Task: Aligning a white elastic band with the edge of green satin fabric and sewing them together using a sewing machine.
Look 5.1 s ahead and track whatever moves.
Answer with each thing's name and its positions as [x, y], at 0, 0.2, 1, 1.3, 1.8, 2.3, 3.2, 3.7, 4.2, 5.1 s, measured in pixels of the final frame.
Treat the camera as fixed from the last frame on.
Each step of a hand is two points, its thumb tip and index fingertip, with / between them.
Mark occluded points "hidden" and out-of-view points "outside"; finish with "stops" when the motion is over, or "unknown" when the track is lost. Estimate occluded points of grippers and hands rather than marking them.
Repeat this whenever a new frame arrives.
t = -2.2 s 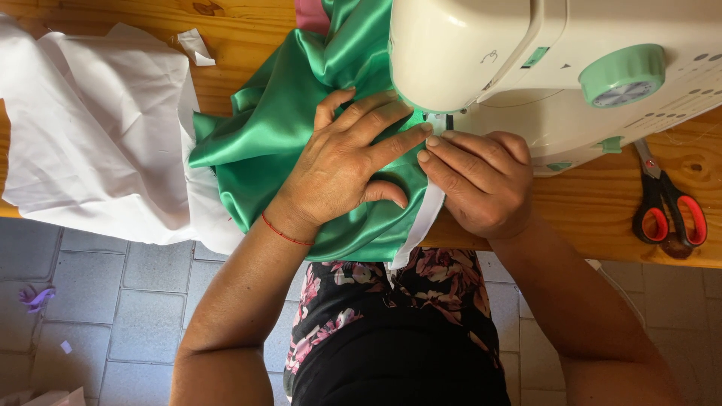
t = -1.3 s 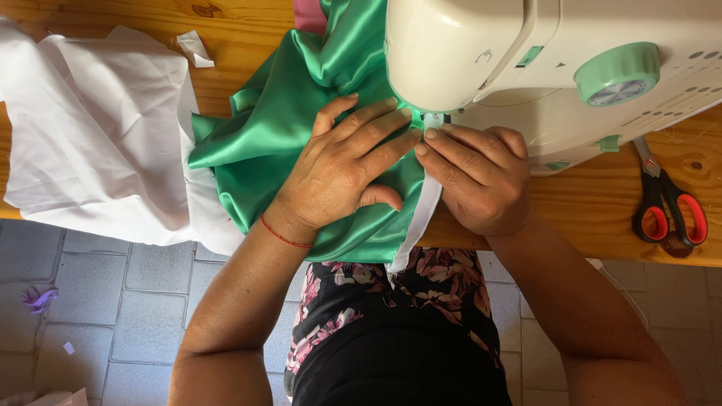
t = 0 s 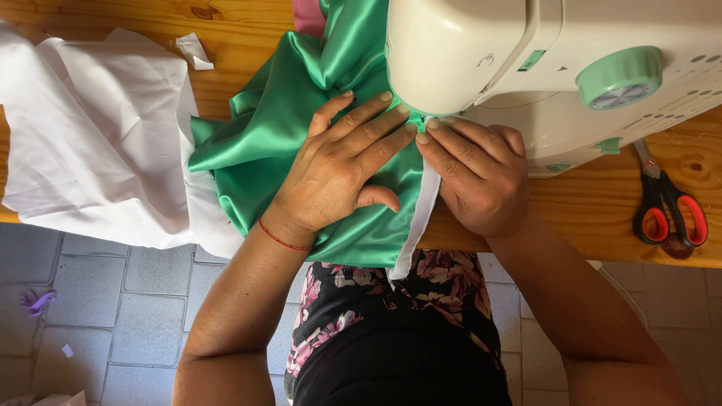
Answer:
green satin fabric: [298, 126] [297, 127] [319, 159] [319, 162] [314, 158] [302, 135] stops
white elastic band: [428, 201] [426, 199] [426, 200] [426, 203] [428, 216] [430, 207] [431, 204] stops
left hand: [404, 215]/[413, 130] [402, 212]/[411, 127] [421, 224]/[408, 228] [415, 228]/[412, 236] [416, 204]/[414, 187] [410, 225]/[422, 140] [416, 222]/[423, 134] [414, 222]/[421, 132] [410, 220]/[415, 132] [407, 213]/[410, 126]
right hand: [436, 147]/[418, 139] [429, 143]/[418, 136] [431, 157]/[411, 152] [425, 163]/[410, 160] [423, 176]/[410, 172] [422, 173]/[417, 171] [426, 163]/[419, 165] [430, 160]/[419, 160] [430, 156]/[419, 155] [426, 153]/[416, 151]

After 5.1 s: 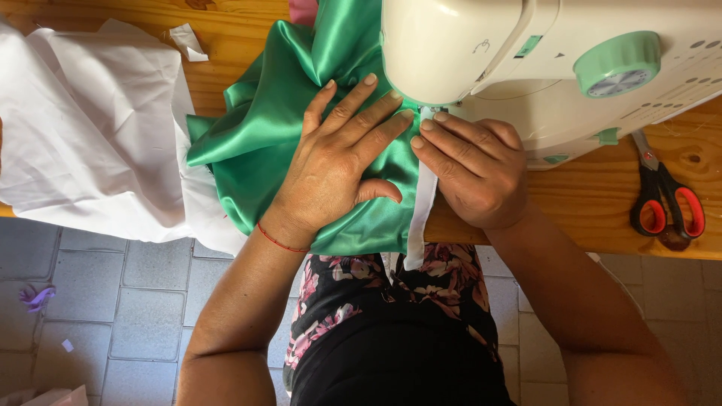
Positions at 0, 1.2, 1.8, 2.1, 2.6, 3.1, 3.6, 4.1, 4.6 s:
green satin fabric: [294, 124] [319, 150] [320, 152] [304, 141] [303, 125] stops
white elastic band: [426, 192] [429, 203] [436, 208] [433, 199] [433, 196] [433, 194] [433, 191] stops
left hand: [404, 205]/[407, 117] [429, 221]/[423, 233] [438, 223]/[428, 239] [424, 195]/[426, 150] [420, 204]/[421, 127] [421, 196]/[421, 123] [423, 202]/[410, 124] [422, 198]/[407, 119] [420, 196]/[406, 115]
right hand: [423, 145]/[413, 143] [426, 161]/[409, 151] [427, 167]/[410, 154] [434, 168]/[411, 157] [429, 155]/[418, 157] [436, 151]/[418, 151] [431, 147]/[417, 147] [432, 143]/[415, 141] [435, 141]/[414, 137]

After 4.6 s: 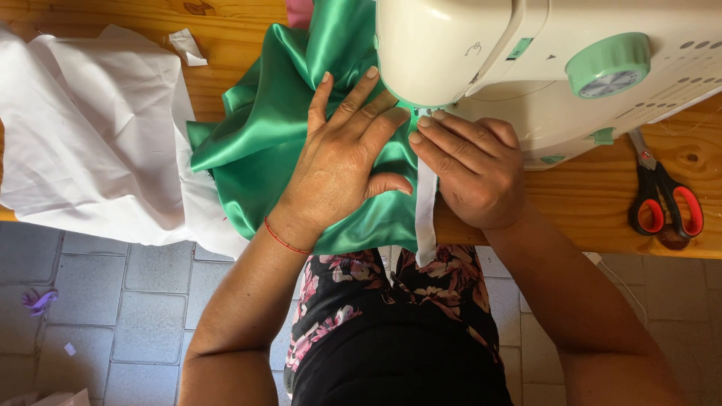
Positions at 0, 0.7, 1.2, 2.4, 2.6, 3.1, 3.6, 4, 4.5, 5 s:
green satin fabric: [298, 126] [319, 151] [317, 151] [300, 131] stops
left hand: [417, 197]/[403, 117] [423, 213]/[407, 209] [418, 199]/[400, 193] [413, 199]/[419, 130] [413, 205]/[420, 130] [412, 203]/[418, 127] [407, 203]/[414, 122] [417, 215]/[409, 131] [414, 212]/[410, 124] [414, 208]/[408, 120]
right hand: [431, 142]/[411, 139] [430, 143]/[410, 141] [431, 145]/[404, 141] [424, 160]/[408, 158] [425, 162]/[412, 159] [424, 155]/[413, 157] [426, 153]/[414, 153] [429, 146]/[414, 150] [429, 146]/[413, 145] [423, 145]/[411, 146]

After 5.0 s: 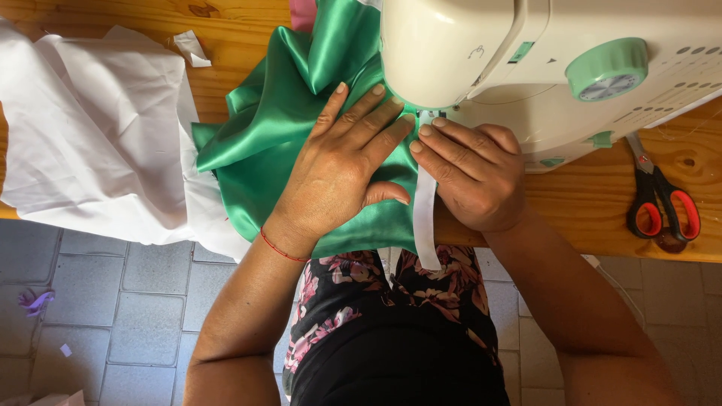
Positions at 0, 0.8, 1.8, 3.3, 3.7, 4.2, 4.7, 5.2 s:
green satin fabric: [301, 126] [299, 127] [322, 162] [302, 129] stops
white elastic band: [425, 192] [426, 192] [431, 206] [430, 202] [430, 199] [431, 198] [428, 192] [426, 190]
left hand: [415, 208]/[409, 121] [418, 206]/[407, 115] [431, 217]/[424, 237] [419, 209]/[418, 129] [417, 213]/[408, 129] [414, 216]/[411, 129] [413, 220]/[411, 127] [412, 210]/[407, 124]
right hand: [424, 147]/[413, 147] [434, 142]/[414, 139] [440, 154]/[413, 146] [429, 162]/[416, 157] [429, 157]/[416, 153] [428, 154]/[415, 150] [427, 149]/[412, 145] [431, 144]/[412, 140]

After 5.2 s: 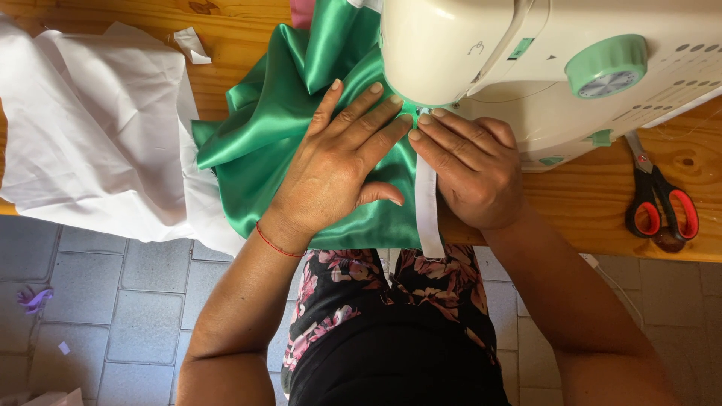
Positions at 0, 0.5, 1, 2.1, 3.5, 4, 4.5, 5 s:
green satin fabric: [298, 124] [299, 128] [318, 151] [301, 138] [303, 128] [300, 125] [298, 124] [315, 152]
white elastic band: [425, 187] [428, 189] [429, 190] [431, 206] [429, 192] [428, 189] [426, 185] [425, 192]
left hand: [411, 207]/[406, 122] [411, 196]/[400, 132] [428, 199]/[420, 203] [412, 207]/[415, 134] [416, 207]/[406, 127] [413, 204]/[406, 119] [408, 201]/[404, 116] [428, 198]/[411, 189]
right hand: [430, 142]/[411, 137] [426, 147]/[409, 140] [427, 150]/[405, 141] [422, 166]/[414, 168] [424, 159]/[413, 155] [423, 154]/[413, 150] [424, 149]/[411, 146] [421, 162]/[407, 151]

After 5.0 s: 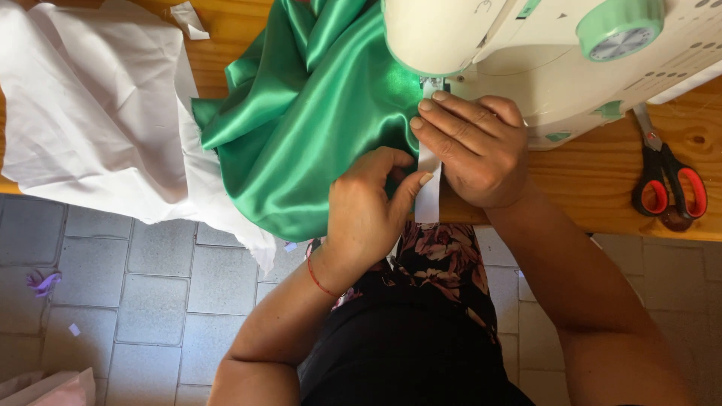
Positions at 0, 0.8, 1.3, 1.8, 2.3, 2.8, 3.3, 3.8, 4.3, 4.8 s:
green satin fabric: [316, 124] [317, 129] [306, 107] [305, 100] [305, 100] [304, 98] stops
left hand: [431, 172]/[414, 163] [427, 180]/[418, 198] [421, 186]/[419, 105] [424, 186]/[423, 106] [426, 181]/[423, 103] [427, 176]/[424, 99] stops
right hand: [425, 132]/[411, 122] [425, 136]/[414, 137] [428, 137]/[417, 134] [428, 134]/[420, 132] [430, 132]/[420, 129] [433, 129]/[421, 124] [434, 126]/[422, 120] [435, 123]/[420, 118] stops

